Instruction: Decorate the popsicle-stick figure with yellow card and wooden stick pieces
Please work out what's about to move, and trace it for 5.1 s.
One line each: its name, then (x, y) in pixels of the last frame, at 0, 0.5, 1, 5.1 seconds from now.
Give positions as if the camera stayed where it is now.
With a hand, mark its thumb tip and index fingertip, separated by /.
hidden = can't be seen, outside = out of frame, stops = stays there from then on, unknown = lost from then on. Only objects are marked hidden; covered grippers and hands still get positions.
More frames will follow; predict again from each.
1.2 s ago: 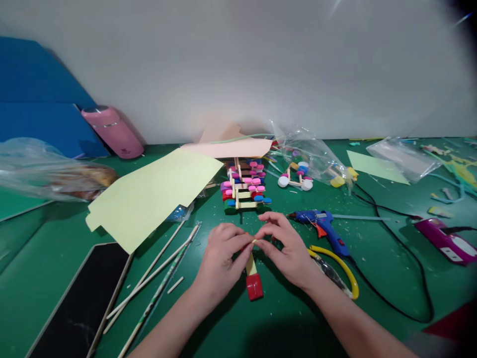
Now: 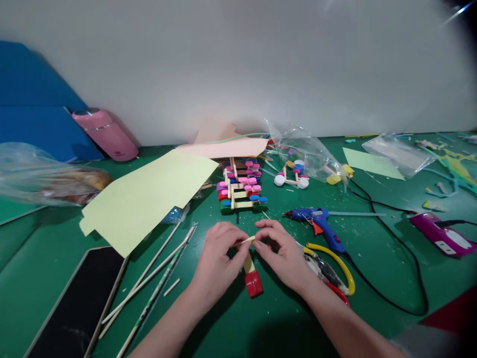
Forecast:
popsicle-stick figure with red and orange caps: (250, 265) (251, 265) (254, 264) (232, 275)
left hand: (248, 242)/(250, 244) (249, 242)/(251, 240) (252, 239)/(253, 242) (217, 332)/(236, 307)
right hand: (256, 243)/(253, 243) (278, 245)/(272, 237) (327, 270)/(322, 250) unknown

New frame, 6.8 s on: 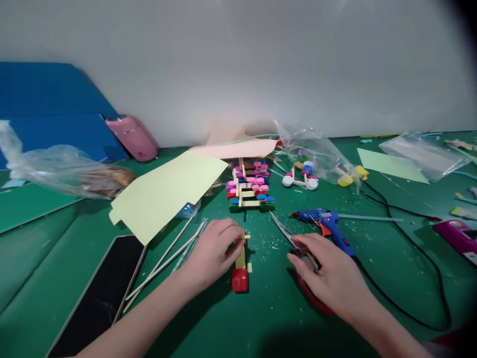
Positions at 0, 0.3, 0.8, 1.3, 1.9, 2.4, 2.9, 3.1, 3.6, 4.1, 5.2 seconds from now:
popsicle-stick figure with red and orange caps: (241, 260) (241, 261) (241, 260) (242, 262) (245, 268) (247, 275) (244, 266) (244, 264) (245, 264) (235, 290) (218, 338)
left hand: (242, 240)/(245, 242) (241, 242)/(246, 236) (241, 240)/(248, 240) (243, 241)/(248, 242) (247, 239)/(252, 235) (251, 240)/(252, 240) (247, 245)/(245, 230) (240, 245)/(245, 235) (244, 249)/(253, 249) (213, 336)/(241, 312) outside/(215, 346)
right hand: (294, 256)/(290, 242) (257, 246)/(253, 232) (252, 239)/(248, 235) (252, 240)/(248, 239) (269, 242)/(259, 229) (260, 244)/(252, 236) (269, 243)/(262, 234) (272, 243)/(266, 234) (335, 238)/(339, 228) (342, 236)/(341, 233) unknown

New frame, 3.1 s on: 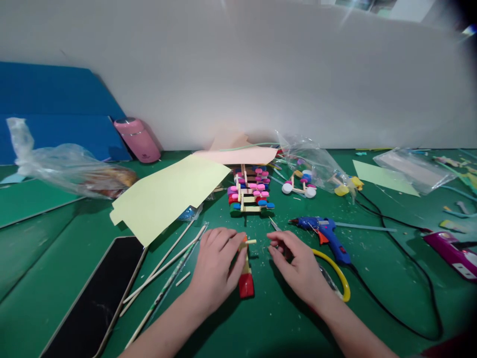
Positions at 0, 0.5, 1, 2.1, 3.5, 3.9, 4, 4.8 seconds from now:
popsicle-stick figure with red and orange caps: (246, 267) (248, 268) (238, 293) (221, 340) (224, 338) (224, 338) (224, 338) (242, 285)
left hand: (243, 248)/(247, 239) (247, 252)/(255, 253) (217, 337)/(244, 314) outside/(219, 347) outside/(220, 345) outside/(220, 346) outside/(221, 349) (238, 275)/(249, 267)
right hand: (273, 248)/(267, 239) (333, 245)/(336, 236) (340, 243)/(339, 241) unknown

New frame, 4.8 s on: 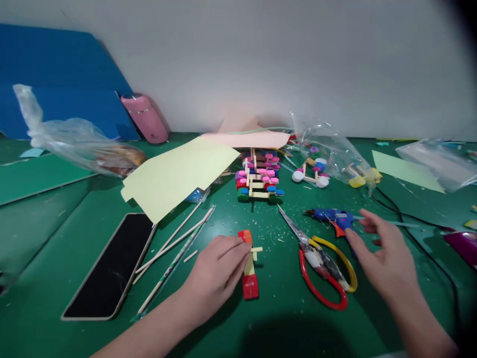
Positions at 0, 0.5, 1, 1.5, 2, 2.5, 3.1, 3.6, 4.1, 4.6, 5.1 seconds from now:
popsicle-stick figure with red and orange caps: (249, 266) (260, 244) (265, 242) (265, 266) (264, 278) (262, 286) (272, 276) (271, 280) (262, 272) (258, 263) (259, 254)
left hand: (245, 256)/(256, 250) (259, 249)/(268, 241) (259, 247)/(270, 240) (257, 235)/(261, 242) (269, 242)/(265, 252) (269, 251)/(266, 263) (269, 249)/(265, 258) (264, 245)/(263, 253) (256, 240)/(261, 251) (257, 241)/(259, 251) (252, 229)/(256, 234)
right hand: (345, 234)/(351, 217) (275, 248)/(265, 243) (275, 250)/(266, 235) (290, 240)/(287, 220) (271, 249)/(266, 248) (275, 260)/(268, 255) (277, 253)/(269, 246) (275, 258)/(285, 268) (284, 242)/(286, 252) (266, 248)/(262, 247) (269, 235)/(265, 239)

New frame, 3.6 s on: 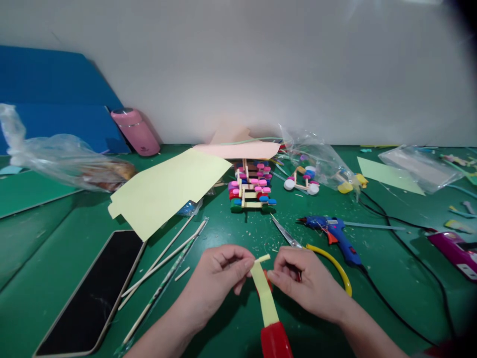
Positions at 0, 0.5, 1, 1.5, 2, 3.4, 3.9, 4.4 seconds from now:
popsicle-stick figure with red and orange caps: (265, 296) (256, 288) (252, 278) (253, 269) (252, 264) (244, 265) stops
left hand: (257, 259)/(257, 267) (249, 255)/(255, 265) (250, 255)/(252, 265) (245, 243)/(250, 248) (249, 246)/(254, 252) (232, 253)/(231, 232) (145, 242)/(143, 235) (142, 226)/(143, 228)
right hand: (269, 272)/(280, 282) (278, 255)/(280, 265) (260, 261)/(255, 261) (263, 248)/(258, 251) (260, 242)/(258, 249) (302, 257)/(308, 278) unknown

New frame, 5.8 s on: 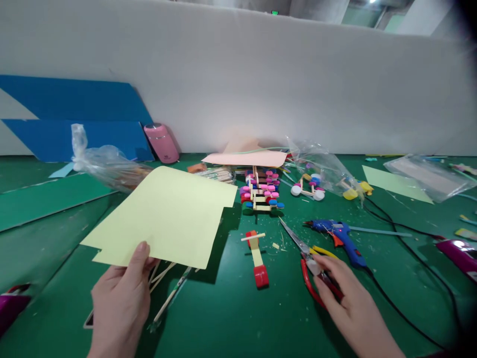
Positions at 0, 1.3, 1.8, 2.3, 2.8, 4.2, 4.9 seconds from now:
red and yellow handled scissors: (313, 263) hidden (195, 324) (190, 303) (194, 295) (196, 292) (209, 293)
large yellow card sheet: (165, 218) (191, 224) (195, 221) (200, 218) (204, 217) (203, 218) (196, 212)
left hand: (149, 243)/(146, 250) (149, 233)/(162, 226) unknown

